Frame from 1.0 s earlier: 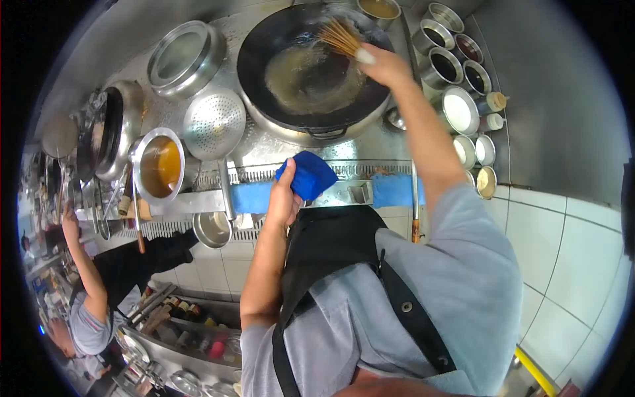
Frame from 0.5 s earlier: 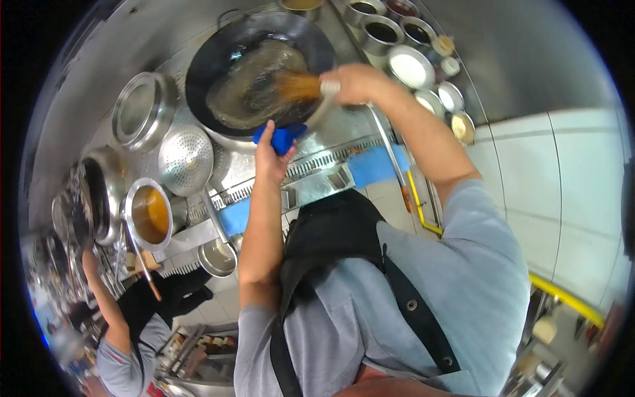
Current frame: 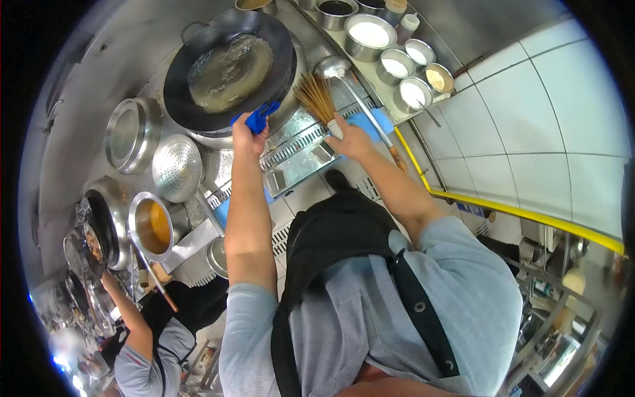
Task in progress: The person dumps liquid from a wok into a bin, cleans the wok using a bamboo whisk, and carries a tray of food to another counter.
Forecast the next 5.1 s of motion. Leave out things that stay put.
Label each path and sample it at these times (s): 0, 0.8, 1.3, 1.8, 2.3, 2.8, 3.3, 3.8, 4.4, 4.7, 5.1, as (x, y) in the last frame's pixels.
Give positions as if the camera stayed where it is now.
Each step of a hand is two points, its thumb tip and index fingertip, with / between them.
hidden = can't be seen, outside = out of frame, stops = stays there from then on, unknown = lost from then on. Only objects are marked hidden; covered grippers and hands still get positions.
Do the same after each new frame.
black wok: (229, 71) (233, 67) (275, 37) (249, 58) (226, 74) (211, 89) (211, 89) (211, 89) (211, 89) (211, 89) hidden
dark blue cloth: (259, 117) (273, 122) (274, 92) (263, 124) (247, 122) (242, 125) (276, 168) (291, 213) hidden hidden hidden
long steel ladle: (359, 104) (357, 78) (334, 78) (350, 74) (356, 93) (343, 93) (343, 93) (343, 93) hidden hidden hidden
left hand: (246, 109)/(251, 109) (250, 117)/(247, 125) (265, 97)/(239, 96) (242, 119)/(242, 122) (236, 114)/(238, 115) (232, 113)/(237, 113) (295, 163)/(275, 164) (305, 251)/(287, 257) (388, 367)/(386, 365) (388, 384)/(390, 380) (383, 380)/(387, 380)
right hand: (331, 136)/(337, 111) (400, 135)/(395, 130) (374, 131)/(370, 125) (392, 128)/(390, 126) (380, 150)/(382, 147) (326, 141)/(331, 111) (326, 150)/(312, 131) (320, 223)/(300, 218) (337, 348)/(327, 352) (333, 373)/(327, 373) (313, 395)/(306, 395)

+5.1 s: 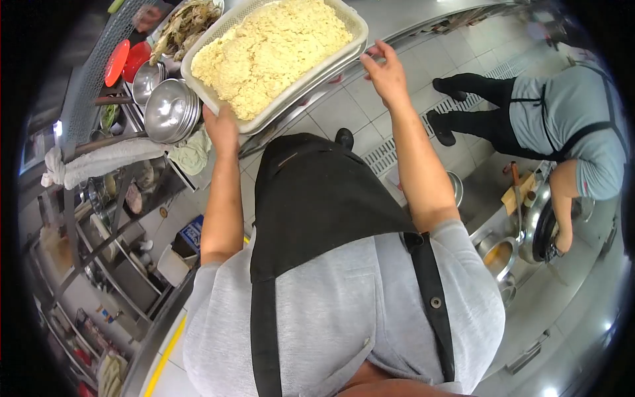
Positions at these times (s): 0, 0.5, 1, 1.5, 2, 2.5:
white plastic tray of yellow food: (273, 53) (272, 48) (347, 39) (403, 66) (308, 66) (278, 49)
left hand: (224, 101)/(214, 93) (214, 95)/(216, 93) (261, 103)/(227, 94) (299, 106)/(268, 87) (235, 109)/(224, 106) (226, 102)/(222, 108)
right hand: (359, 55)/(370, 41) (324, 2)/(335, 0) (403, 21)/(405, 29) (468, 77)/(459, 82) (380, 21)/(389, 28) outside/(353, 1)

